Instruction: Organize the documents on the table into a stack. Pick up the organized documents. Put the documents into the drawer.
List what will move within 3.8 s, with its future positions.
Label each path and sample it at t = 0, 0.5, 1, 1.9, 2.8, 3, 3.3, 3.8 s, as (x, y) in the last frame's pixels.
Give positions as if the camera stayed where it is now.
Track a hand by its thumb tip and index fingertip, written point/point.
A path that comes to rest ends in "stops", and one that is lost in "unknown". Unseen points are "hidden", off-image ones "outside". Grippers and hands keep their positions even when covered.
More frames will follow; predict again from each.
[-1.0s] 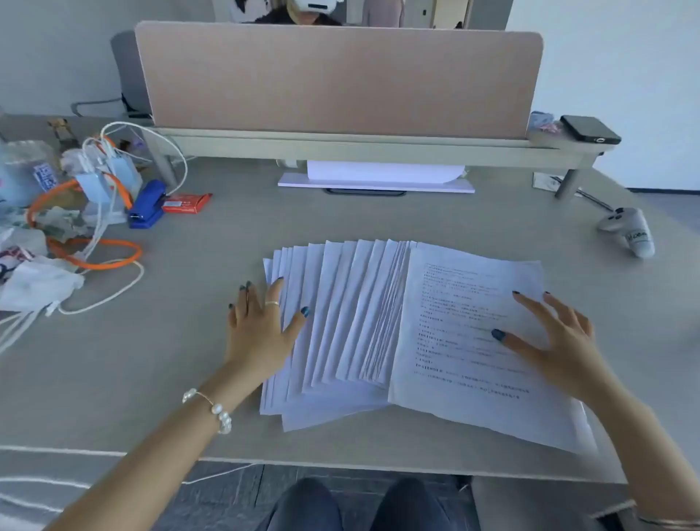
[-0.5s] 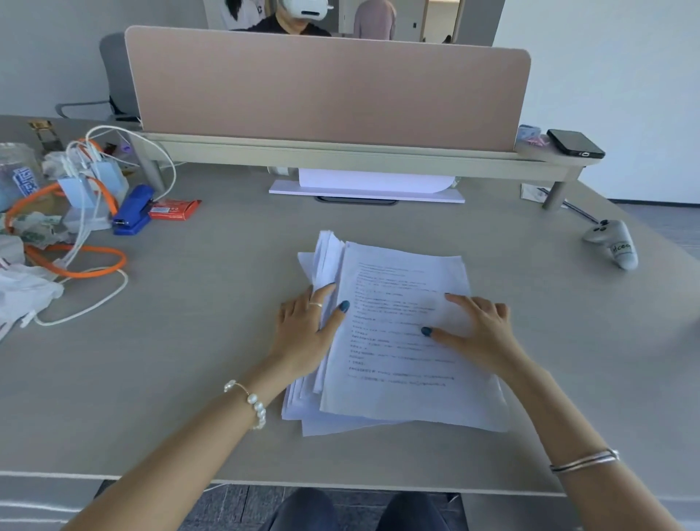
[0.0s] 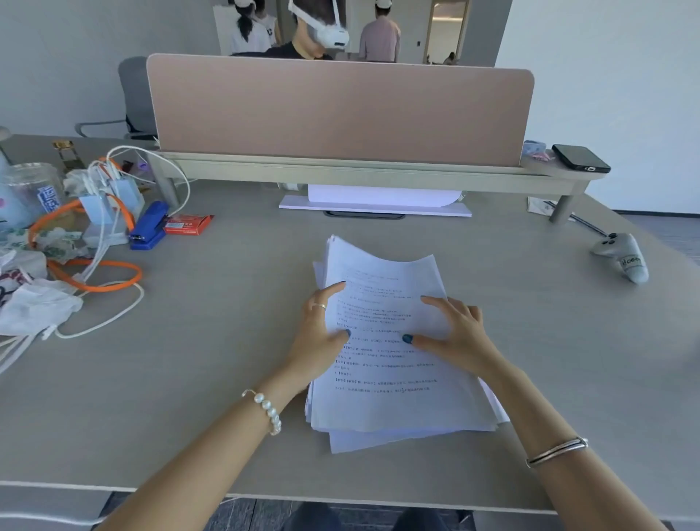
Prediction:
stack of printed white documents: (392, 346) (391, 344) (407, 260) (417, 248) outside outside outside outside
left hand: (343, 330)/(347, 283) (343, 312)/(338, 264) (351, 253)/(315, 188) (372, 262)/(365, 246) (619, 306)/(602, 291) outside/(675, 316) outside outside
right hand: (409, 338)/(421, 297) (406, 343)/(421, 293) (447, 255)/(466, 227) (460, 287)/(480, 262) outside outside outside outside

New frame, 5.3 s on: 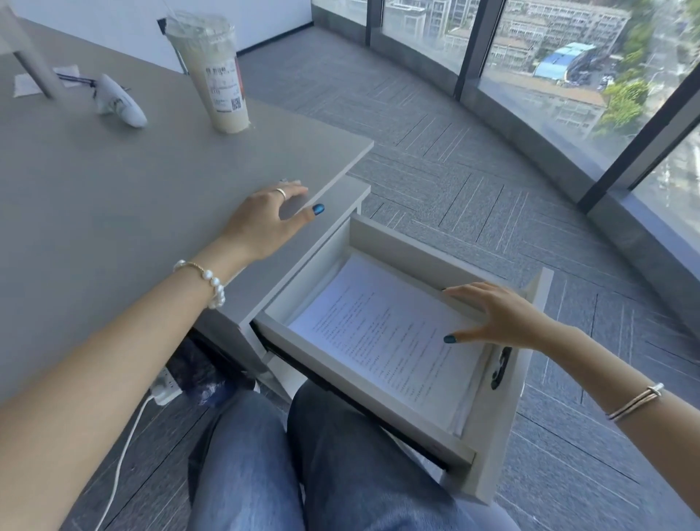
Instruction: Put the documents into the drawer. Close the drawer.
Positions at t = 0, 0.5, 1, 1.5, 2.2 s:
light grey cabinet drawer: (399, 345) (421, 363) (392, 346) (340, 315) (302, 284)
left hand: (317, 209)/(305, 187) (317, 211)/(305, 191) (319, 211)/(306, 188) (320, 211)/(307, 187) (312, 192)/(307, 185)
right hand: (447, 340)/(441, 289) (498, 402)/(480, 323) (467, 389)/(456, 307) (377, 332)/(409, 252) (306, 299)/(346, 227)

